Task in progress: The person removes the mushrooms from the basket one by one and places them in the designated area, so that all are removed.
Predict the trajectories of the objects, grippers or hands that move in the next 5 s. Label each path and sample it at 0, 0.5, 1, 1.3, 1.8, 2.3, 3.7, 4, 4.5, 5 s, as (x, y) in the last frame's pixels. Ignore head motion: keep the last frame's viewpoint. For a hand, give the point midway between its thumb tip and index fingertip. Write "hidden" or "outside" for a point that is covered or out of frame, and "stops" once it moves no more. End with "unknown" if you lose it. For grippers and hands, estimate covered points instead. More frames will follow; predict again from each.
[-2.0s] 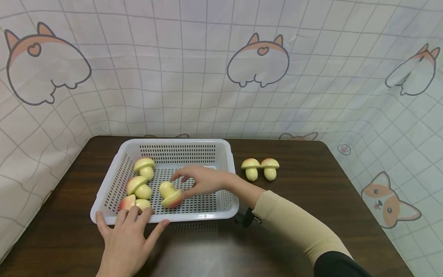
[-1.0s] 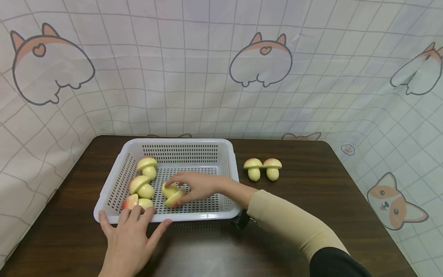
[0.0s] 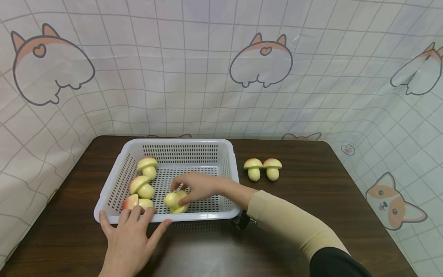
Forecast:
yellow toy mushroom with red-tinted cap: (176, 202) (178, 204) (178, 206) (178, 203) (181, 202) (183, 202) (187, 188) (193, 184) (207, 174) (221, 171)
right hand: (177, 196) (178, 203) (172, 199) (174, 197) (178, 200) (177, 199) (182, 185) (187, 179) (201, 170) (216, 166)

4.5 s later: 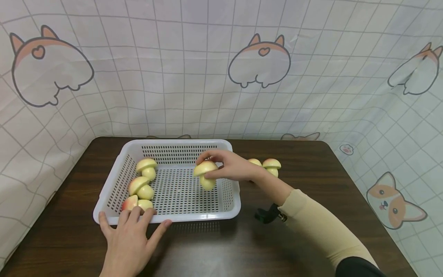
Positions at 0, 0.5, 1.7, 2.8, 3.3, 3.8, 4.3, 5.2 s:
yellow toy mushroom with red-tinted cap: (206, 174) (221, 172) (263, 168) (289, 173) (294, 172) (292, 171) stops
right hand: (201, 170) (215, 167) (257, 162) (283, 166) (287, 166) (285, 164) stops

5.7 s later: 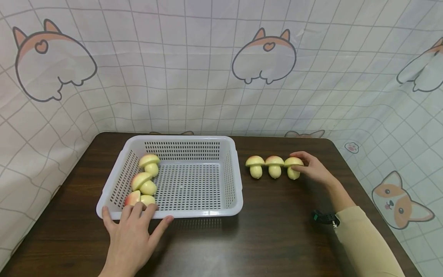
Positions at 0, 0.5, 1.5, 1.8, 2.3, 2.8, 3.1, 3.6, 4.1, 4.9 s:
right hand: (287, 160) (290, 158) (291, 158) (291, 158) (292, 147) (272, 135) (255, 130) (229, 130) (206, 136) (178, 145)

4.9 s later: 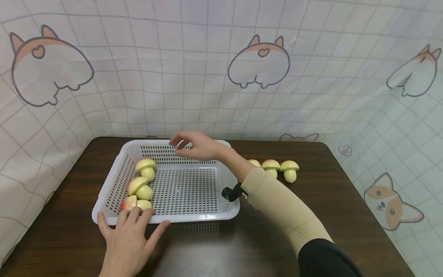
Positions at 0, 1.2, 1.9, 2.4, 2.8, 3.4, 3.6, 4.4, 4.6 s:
yellow toy mushroom with red-tinted cap: (146, 168) (146, 168) (146, 168) (146, 168) (148, 172) (153, 174) (155, 175) (166, 178) (167, 177)
right hand: (174, 149) (159, 162) (155, 169) (152, 168) (150, 171) (151, 172) (154, 173) (159, 176) (159, 175)

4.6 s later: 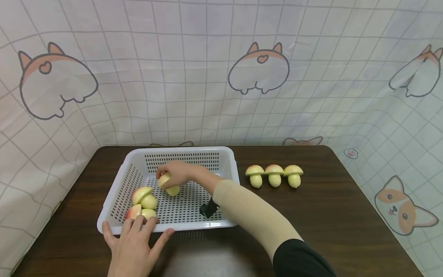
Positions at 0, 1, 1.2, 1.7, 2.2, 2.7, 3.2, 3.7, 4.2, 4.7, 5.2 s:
yellow toy mushroom with red-tinted cap: (170, 184) (171, 178) (173, 177) (178, 175) (183, 175) (190, 176) (204, 180) (221, 180) (236, 180) (252, 181) (260, 187)
right hand: (162, 182) (162, 175) (164, 175) (169, 174) (175, 173) (182, 173) (196, 177) (214, 177) (229, 175) (244, 176) (254, 181)

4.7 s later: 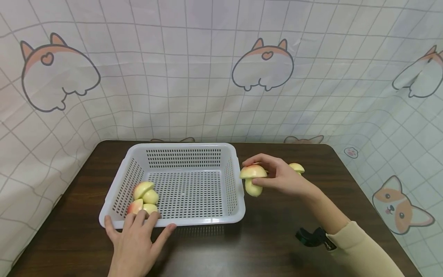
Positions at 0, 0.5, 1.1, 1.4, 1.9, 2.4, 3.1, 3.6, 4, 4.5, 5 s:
yellow toy mushroom with red-tinted cap: (254, 178) (262, 184) (267, 188) (267, 191) (267, 194) (268, 198) (268, 197) (267, 194) stops
right hand: (247, 173) (256, 178) (261, 182) (260, 184) (260, 187) (260, 190) (261, 190) (262, 187) (263, 186) stops

